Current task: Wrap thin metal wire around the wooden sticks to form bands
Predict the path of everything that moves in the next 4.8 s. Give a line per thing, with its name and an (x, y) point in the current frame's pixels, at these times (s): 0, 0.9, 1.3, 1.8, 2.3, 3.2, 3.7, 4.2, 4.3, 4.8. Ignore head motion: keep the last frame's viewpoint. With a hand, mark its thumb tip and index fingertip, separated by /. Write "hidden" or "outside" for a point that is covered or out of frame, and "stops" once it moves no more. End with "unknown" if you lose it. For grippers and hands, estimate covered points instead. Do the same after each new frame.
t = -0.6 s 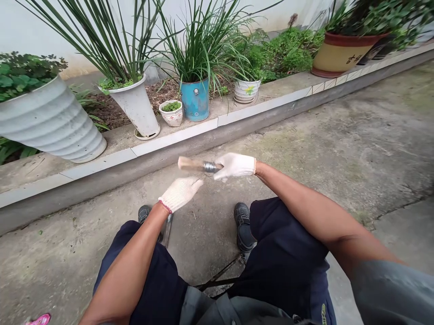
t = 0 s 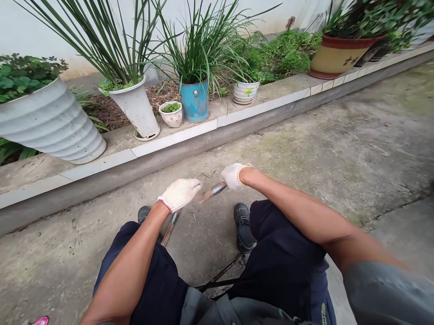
wooden stick with metal wire band: (220, 187) (205, 165) (213, 204) (204, 154) (217, 190) (215, 169) (201, 166) (214, 163) (217, 178) (205, 179)
thin metal wire: (207, 189) (206, 177) (209, 194) (205, 169) (207, 185) (207, 176) (201, 174) (208, 175) (207, 178) (199, 185)
right hand: (232, 189)/(229, 187) (216, 176)/(214, 171) (226, 198)/(223, 198) (211, 165)/(214, 163) (230, 188)/(226, 187) (227, 174)/(224, 171) (213, 177)/(215, 175) (227, 169)/(225, 165) (228, 180)/(225, 177) (219, 189)/(221, 184)

